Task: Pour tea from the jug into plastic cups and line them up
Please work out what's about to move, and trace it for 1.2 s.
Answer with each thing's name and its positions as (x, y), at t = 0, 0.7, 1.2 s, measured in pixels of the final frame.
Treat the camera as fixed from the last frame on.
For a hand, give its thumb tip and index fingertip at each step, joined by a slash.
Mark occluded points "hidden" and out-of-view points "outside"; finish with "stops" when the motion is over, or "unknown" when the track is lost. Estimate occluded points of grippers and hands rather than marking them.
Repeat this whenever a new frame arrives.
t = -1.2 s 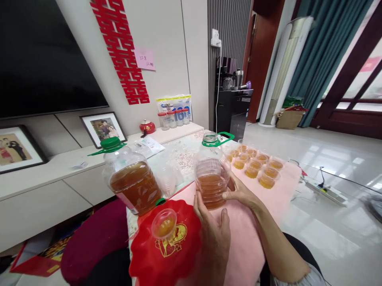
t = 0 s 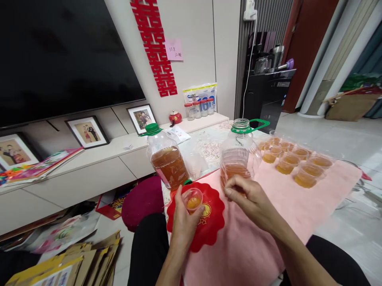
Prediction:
clear plastic cup of tea: (193, 200) (209, 209) (233, 219)
left hand: (203, 203)/(181, 186) (219, 214)/(192, 186) (246, 228)/(213, 190)
right hand: (224, 188)/(228, 197) (215, 193)/(224, 205) (237, 199)/(248, 212)

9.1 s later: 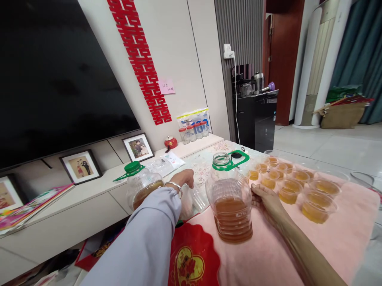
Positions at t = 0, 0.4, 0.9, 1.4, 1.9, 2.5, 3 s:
empty clear plastic cup: hidden hidden hidden hidden hidden (197, 182) (183, 239)
left hand: (195, 185)/(191, 184) (201, 184)/(199, 182) (202, 192)/(201, 190) (201, 199)/(198, 193) (197, 192)/(199, 187) (191, 183)/(195, 181) (175, 252)/(175, 258)

